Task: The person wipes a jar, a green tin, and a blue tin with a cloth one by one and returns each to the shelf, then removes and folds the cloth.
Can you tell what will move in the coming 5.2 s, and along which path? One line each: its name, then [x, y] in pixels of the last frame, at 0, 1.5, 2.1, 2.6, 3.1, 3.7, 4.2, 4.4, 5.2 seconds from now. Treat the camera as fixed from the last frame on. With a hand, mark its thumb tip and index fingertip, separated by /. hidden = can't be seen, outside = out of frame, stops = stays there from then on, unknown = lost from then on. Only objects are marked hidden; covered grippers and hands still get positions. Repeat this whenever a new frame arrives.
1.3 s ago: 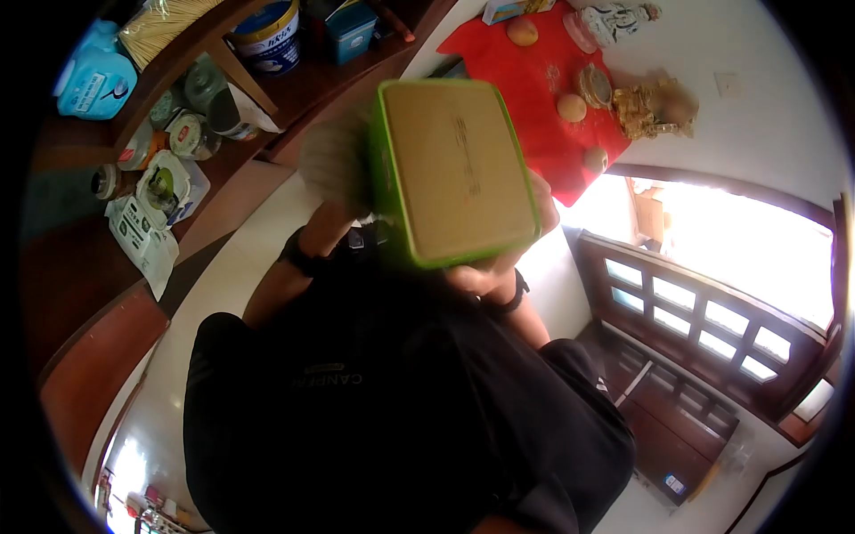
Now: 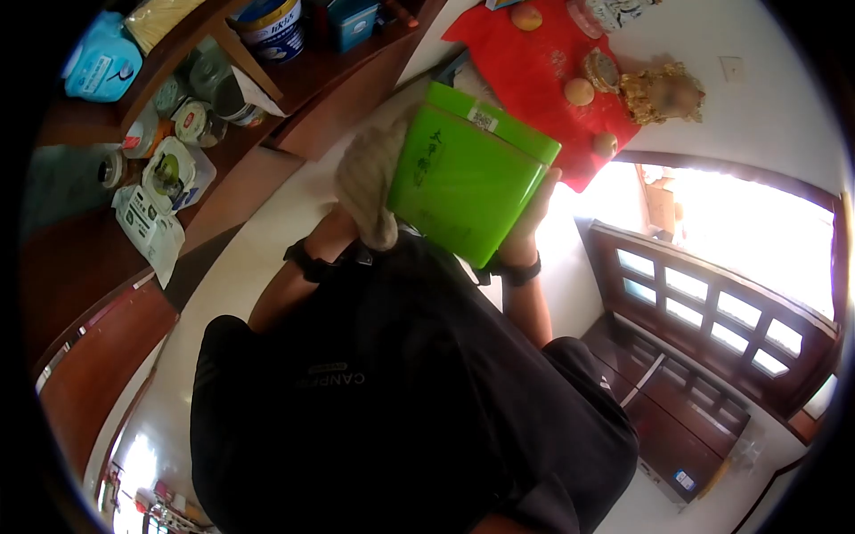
green tin with gold lid: [473, 174] [347, 85] [310, 73] [301, 62] [296, 55] stops
beige striped cloth: [370, 180] [316, 148] [306, 137] [305, 128] [302, 125] [294, 152] [289, 189] [273, 193] [305, 160]
left hand: [401, 173]/[412, 135] [290, 112]/[314, 105] [276, 114]/[298, 96] [275, 110]/[299, 90] [277, 105]/[296, 89] [283, 144]/[306, 128] [313, 174]/[310, 167] [307, 172]/[295, 162] [276, 152]/[309, 131]
right hand: [552, 168]/[510, 137] [372, 101]/[371, 29] [335, 81]/[317, 26] [329, 72]/[304, 38] [318, 67]/[299, 35] [311, 202]/[306, 179] [325, 227]/[323, 221] [331, 239]/[325, 232] [351, 149]/[349, 136]

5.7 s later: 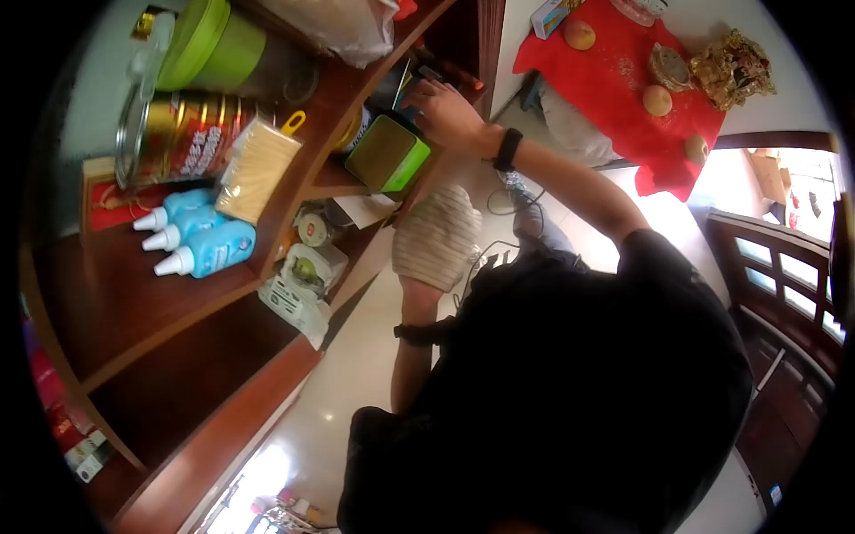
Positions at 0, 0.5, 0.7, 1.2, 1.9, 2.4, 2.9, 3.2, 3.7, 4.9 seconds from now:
blue tin: [412, 111] [410, 108] [409, 106] [408, 103] [425, 104] [439, 110] [471, 213] [508, 267] [530, 287] [554, 262]
beige striped cloth: [437, 238] [428, 208] [427, 193] [432, 193] [443, 213] [443, 210] [438, 250] [451, 253] [471, 283] [512, 257]
left hand: [412, 227]/[440, 208] [453, 213]/[452, 196] [454, 195]/[461, 183] [452, 194]/[460, 181] [463, 210]/[454, 193] [468, 213]/[455, 192] [445, 229]/[467, 211] [466, 258]/[475, 240] [489, 293]/[488, 265] [534, 285]/[544, 263]
right hand: [420, 120]/[405, 109] [410, 112]/[398, 103] [409, 111]/[393, 101] [415, 110]/[403, 94] [431, 131]/[424, 102] [436, 136]/[442, 93] [487, 243]/[495, 163] [496, 310]/[517, 234] [493, 312]/[527, 260] [528, 284]/[556, 237]

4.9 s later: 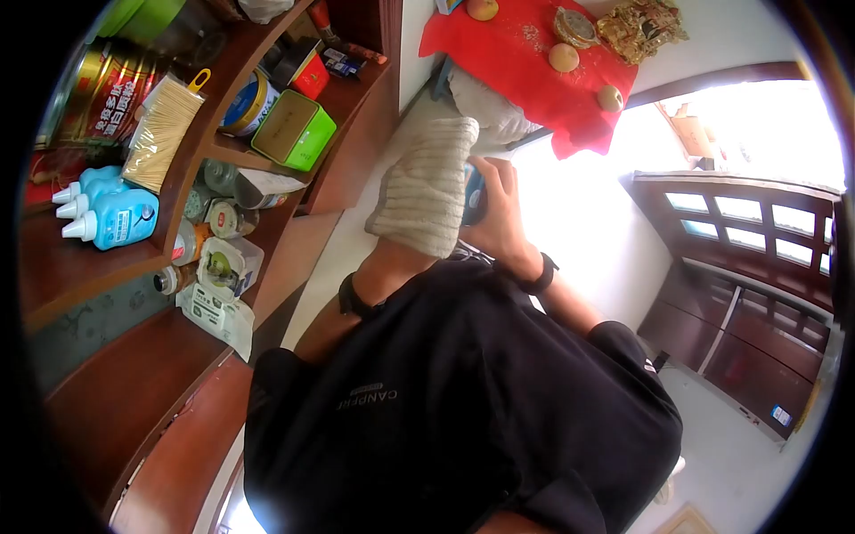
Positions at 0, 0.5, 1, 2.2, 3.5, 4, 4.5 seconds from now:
blue tin: [472, 195] [445, 221] [460, 203] [484, 182] [483, 178] [505, 192] [471, 224]
beige striped cloth: [422, 187] [406, 183] [397, 210] [426, 166] [411, 207] [418, 204] [428, 181]
left hand: [453, 215]/[459, 187] [430, 235]/[462, 156] [437, 229]/[428, 185] [442, 161]/[450, 146] [449, 179]/[454, 159] [473, 188]/[478, 170] [454, 162]/[471, 169]
right hand: [448, 222]/[468, 159] [456, 248]/[448, 176] [446, 261]/[459, 166] [482, 215]/[506, 154] [446, 224]/[536, 137] [477, 257]/[558, 145] [467, 260]/[495, 202]

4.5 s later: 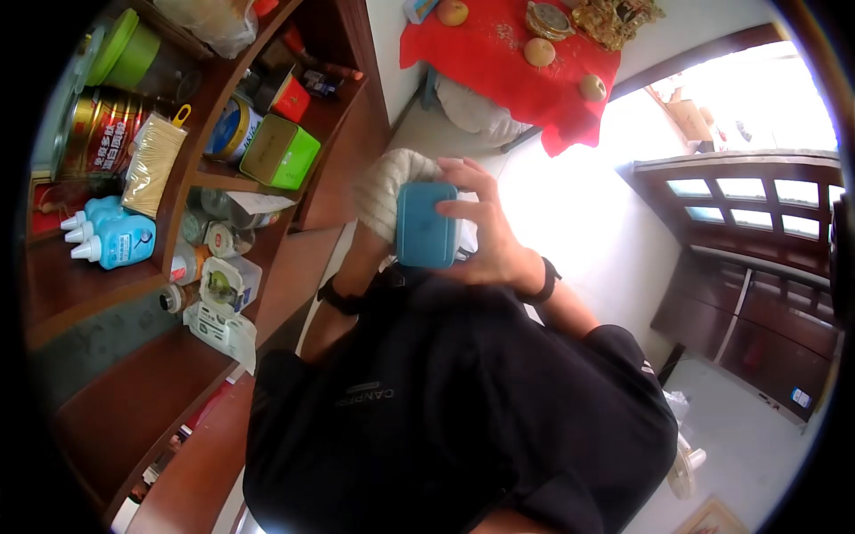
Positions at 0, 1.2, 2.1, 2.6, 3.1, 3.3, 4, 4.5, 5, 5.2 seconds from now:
blue tin: [432, 224] [369, 154] [298, 94] [300, 104] [306, 110] stops
beige striped cloth: [386, 187] [356, 229] [335, 190] [330, 240] [353, 277] [384, 276] [660, 269] [670, 249] [696, 212] [695, 202]
left hand: [410, 166]/[428, 171] [341, 201]/[360, 201] [315, 171]/[333, 163] [319, 216]/[333, 219] [337, 278]/[353, 262] [380, 271]/[390, 254] [717, 287]/[716, 283] [798, 286]/[807, 281] [803, 183]/[811, 179] [804, 175]/[812, 173]
right hand: [431, 260]/[441, 199] [358, 178]/[373, 124] [289, 111]/[300, 71] [300, 118]/[301, 94] [384, 252]/[382, 248] [428, 273]/[415, 273] [671, 265]/[659, 260] [683, 245]/[675, 244] [706, 211]/[701, 209] [704, 203]/[698, 203]

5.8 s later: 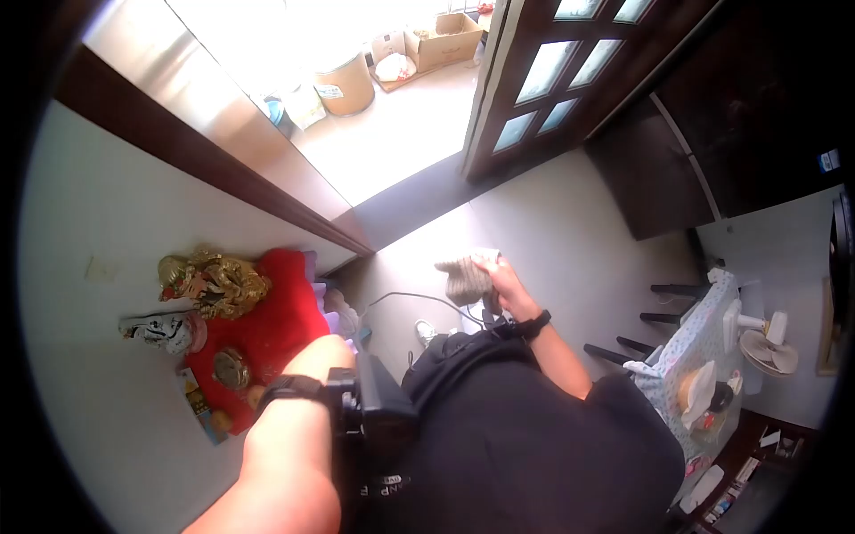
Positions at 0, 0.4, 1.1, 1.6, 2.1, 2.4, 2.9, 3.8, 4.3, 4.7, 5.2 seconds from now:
beige striped cloth: [466, 279] [493, 205] [464, 148] [410, 82] [377, 65] [368, 34] [372, 21] [276, 5] [219, 51] [176, 80] [156, 110]
left hand: outside [721, 322]/[798, 281] outside outside outside outside outside [274, 15]/[262, 23] [213, 55]/[214, 62] [170, 89]/[168, 94] [145, 105]/[139, 109]
right hand: [476, 257]/[469, 257] [498, 185]/[490, 185] [466, 131]/[460, 135] [414, 71]/[410, 76] [381, 55]/[379, 59] [370, 26]/[368, 29] [370, 15]/[367, 18] outside/[278, 4] [220, 44]/[218, 51] [177, 76]/[176, 83] [154, 110]/[156, 117]

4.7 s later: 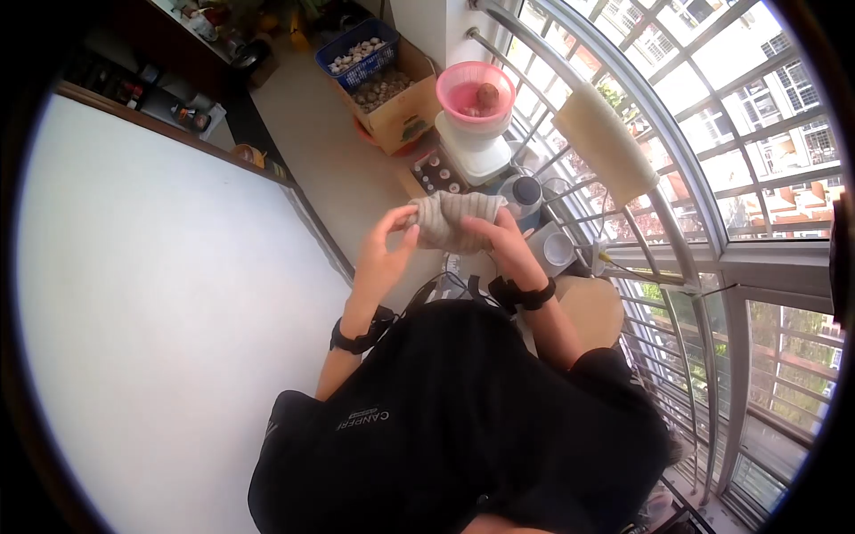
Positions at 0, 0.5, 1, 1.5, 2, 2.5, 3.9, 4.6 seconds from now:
beige striped cloth: [456, 220] [393, 154] [246, 113] [208, 126] [166, 94] [147, 99] [142, 123] [140, 133]
left hand: [419, 231]/[415, 210] [363, 158]/[359, 125] [245, 131]/[242, 118] [205, 140]/[202, 135] [149, 108]/[149, 110] [146, 105]/[141, 106] [147, 126]/[139, 127] [151, 144]/[154, 143]
right hand: [466, 219]/[456, 207] [388, 154]/[382, 156] [242, 116]/[247, 110] [206, 123]/[209, 125] [179, 82]/[177, 86] [149, 100]/[150, 105] [150, 134]/[149, 123] [137, 129]/[131, 133]

